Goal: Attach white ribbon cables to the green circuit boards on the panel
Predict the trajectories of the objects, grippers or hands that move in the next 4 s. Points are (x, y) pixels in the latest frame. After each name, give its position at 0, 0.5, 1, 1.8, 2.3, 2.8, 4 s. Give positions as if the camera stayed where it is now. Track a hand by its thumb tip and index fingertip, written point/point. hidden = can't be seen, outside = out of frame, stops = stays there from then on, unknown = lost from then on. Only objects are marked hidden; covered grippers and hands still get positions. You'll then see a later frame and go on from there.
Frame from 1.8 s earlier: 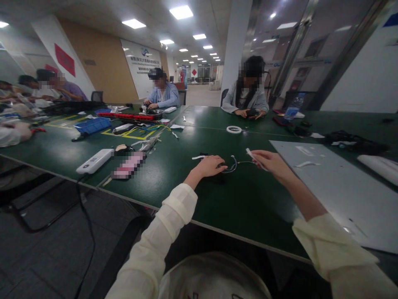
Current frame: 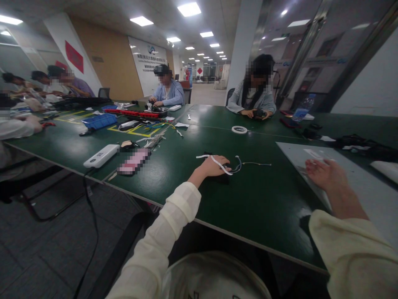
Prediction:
green circuit board in black frame: (220, 172) (223, 169) (220, 172) (221, 172) (218, 171) (217, 170) (222, 152)
large grey panel: (345, 189) (345, 189) (345, 189) (345, 189) (345, 189) (360, 197) (298, 186)
white ribbon cable: (202, 156) (202, 156) (202, 156) (202, 156) (202, 156) (202, 156) (206, 144)
white ribbon cable: (221, 166) (221, 165) (221, 165) (221, 166) (219, 166) (217, 167) (215, 156)
white ribbon cable: (309, 169) (237, 159) (218, 162) (215, 170) (212, 170) (210, 169) (211, 163)
left hand: (231, 170)/(230, 165) (229, 170)/(228, 167) (224, 171)/(224, 170) (229, 170)/(229, 164) (229, 177)/(230, 161) (225, 184)/(228, 163) (230, 163)/(224, 138)
right hand: (321, 162)/(304, 157) (241, 157)/(233, 154) (223, 165)/(215, 159) (233, 161)/(228, 154) (284, 166)/(293, 161) (283, 165)/(287, 160) (231, 183)/(227, 186)

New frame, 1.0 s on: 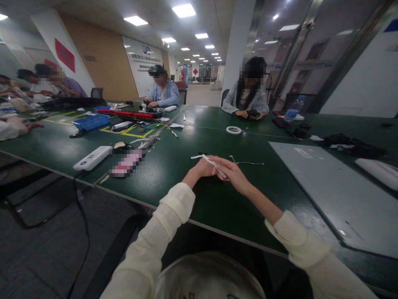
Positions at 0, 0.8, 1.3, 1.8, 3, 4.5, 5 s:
green circuit board in black frame: (215, 172) (216, 172) (213, 171) (211, 170) (216, 152) (215, 165) (213, 164)
large grey panel: (336, 189) (336, 189) (336, 189) (342, 193) (284, 184) (250, 179) (249, 177)
white ribbon cable: (197, 157) (197, 157) (197, 157) (197, 157) (200, 144) (200, 166) (199, 167)
white ribbon cable: (215, 165) (215, 166) (213, 166) (211, 166) (209, 156) (191, 152) (192, 153)
white ribbon cable: (210, 162) (209, 170) (205, 170) (204, 169) (204, 163) (188, 156) (190, 157)
left hand: (219, 170)/(218, 169) (224, 170)/(223, 164) (223, 177)/(224, 160) (219, 184)/(222, 163) (223, 163)/(218, 138) (197, 151)/(196, 154) unknown
right hand: (217, 165)/(209, 159) (226, 161)/(221, 154) (276, 164)/(284, 160) (275, 164)/(279, 159) (225, 182)/(221, 186) (216, 193)/(210, 177) (222, 184)/(215, 174)

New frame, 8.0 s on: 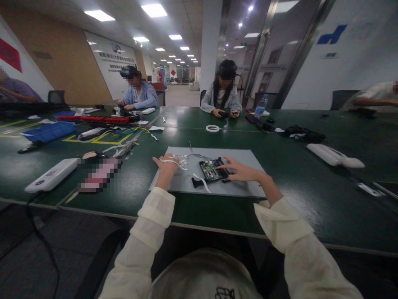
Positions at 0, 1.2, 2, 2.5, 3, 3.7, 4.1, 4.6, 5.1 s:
white ribbon cable: (203, 182) (220, 176) (220, 176) (220, 176) (220, 176) (220, 176) (220, 176) (221, 174) (225, 171)
white ribbon cable: (171, 157) (189, 161) (190, 162) (191, 162) (191, 161) (191, 160) (194, 163) (196, 165) (196, 166)
white ribbon cable: (169, 161) (183, 168) (184, 167) (185, 167) (186, 168) (186, 167) (188, 169) stops
left hand: (179, 158)/(175, 160) (192, 163)/(192, 161) (191, 165)/(193, 164) (192, 165)/(193, 165) (194, 166)/(193, 165) (197, 160)/(196, 161) (203, 164)/(206, 158) (205, 168)/(209, 161) (205, 169)/(209, 161)
right hand: (227, 179)/(218, 168) (224, 161)/(221, 155) (218, 172)/(218, 155) (218, 171)/(218, 154) (217, 171)/(217, 155) (219, 167)/(218, 154) (229, 160)/(229, 166) (226, 169)/(230, 176) (226, 172)/(228, 174)

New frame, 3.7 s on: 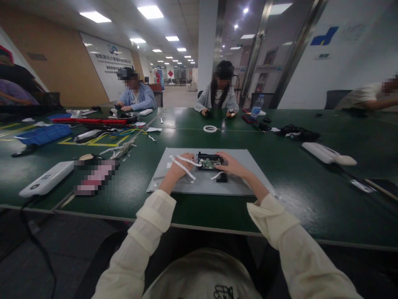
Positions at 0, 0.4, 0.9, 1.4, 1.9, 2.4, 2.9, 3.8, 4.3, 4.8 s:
white ribbon cable: (216, 175) (216, 175) (217, 174) (221, 171) (218, 172) (214, 166) (213, 167) (209, 166) (209, 163) (208, 160)
left hand: (194, 161)/(193, 162) (200, 164)/(204, 158) (202, 169)/(206, 162) (203, 169)/(206, 162) (203, 170)/(206, 161) (203, 159)/(205, 151) (211, 167)/(211, 170) (209, 166)/(207, 170) (207, 163)/(203, 169) (205, 161)/(200, 167)
right hand: (217, 167)/(215, 154) (226, 160)/(226, 166) (223, 169)/(227, 176) (223, 171)/(225, 174) (224, 168)/(227, 173) (222, 162)/(223, 165) (215, 167)/(216, 169) (214, 166)/(214, 170) (216, 164)/(215, 169) (217, 161)/(217, 165)

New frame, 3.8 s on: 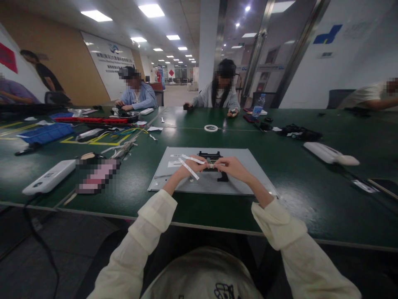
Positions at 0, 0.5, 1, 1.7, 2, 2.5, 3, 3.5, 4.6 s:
white ribbon cable: (210, 165) (210, 162) (210, 159) (210, 159) (211, 159) (210, 158) (210, 153) (211, 155) (211, 157)
white ribbon cable: (193, 159) (191, 158) (190, 156) (189, 157) (189, 157) (188, 157) (187, 155) stops
left hand: (210, 165)/(208, 169) (208, 163)/(204, 168) (206, 160)/(202, 166) (204, 158)/(202, 162) (203, 159)/(202, 162) (201, 156)/(200, 160) (199, 154)/(198, 158) (202, 154)/(200, 159) (204, 156)/(203, 160)
right hand: (215, 166)/(215, 170) (217, 163)/(216, 168) (218, 160)/(218, 165) (218, 161)/(218, 166) (218, 160)/(219, 164) (219, 159)/(223, 166) (227, 154)/(231, 162) (221, 154)/(220, 161) (217, 158)/(216, 164)

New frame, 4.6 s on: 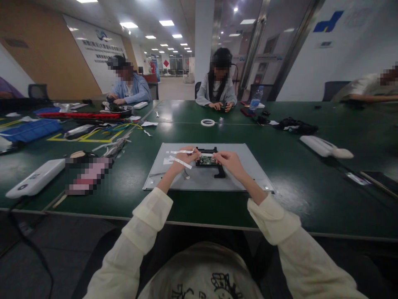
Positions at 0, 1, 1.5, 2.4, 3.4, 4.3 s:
white ribbon cable: (207, 154) (198, 153) (200, 162) (194, 160) (195, 157) (192, 163)
white ribbon cable: (182, 151) (173, 148) (178, 152) (177, 148) (182, 154) (185, 154)
white ribbon cable: (182, 162) (172, 159) (173, 161) (174, 159) (181, 163) (181, 161)
left hand: (201, 154)/(199, 158) (189, 147)/(187, 151) (196, 157)/(193, 158) (191, 152)/(188, 154) (188, 157)/(190, 158) (189, 154)/(190, 149)
right hand: (214, 156)/(213, 161) (217, 155)/(214, 160) (209, 169)/(202, 163) (201, 165)/(199, 167) (193, 167)/(192, 168) (201, 158)/(197, 157)

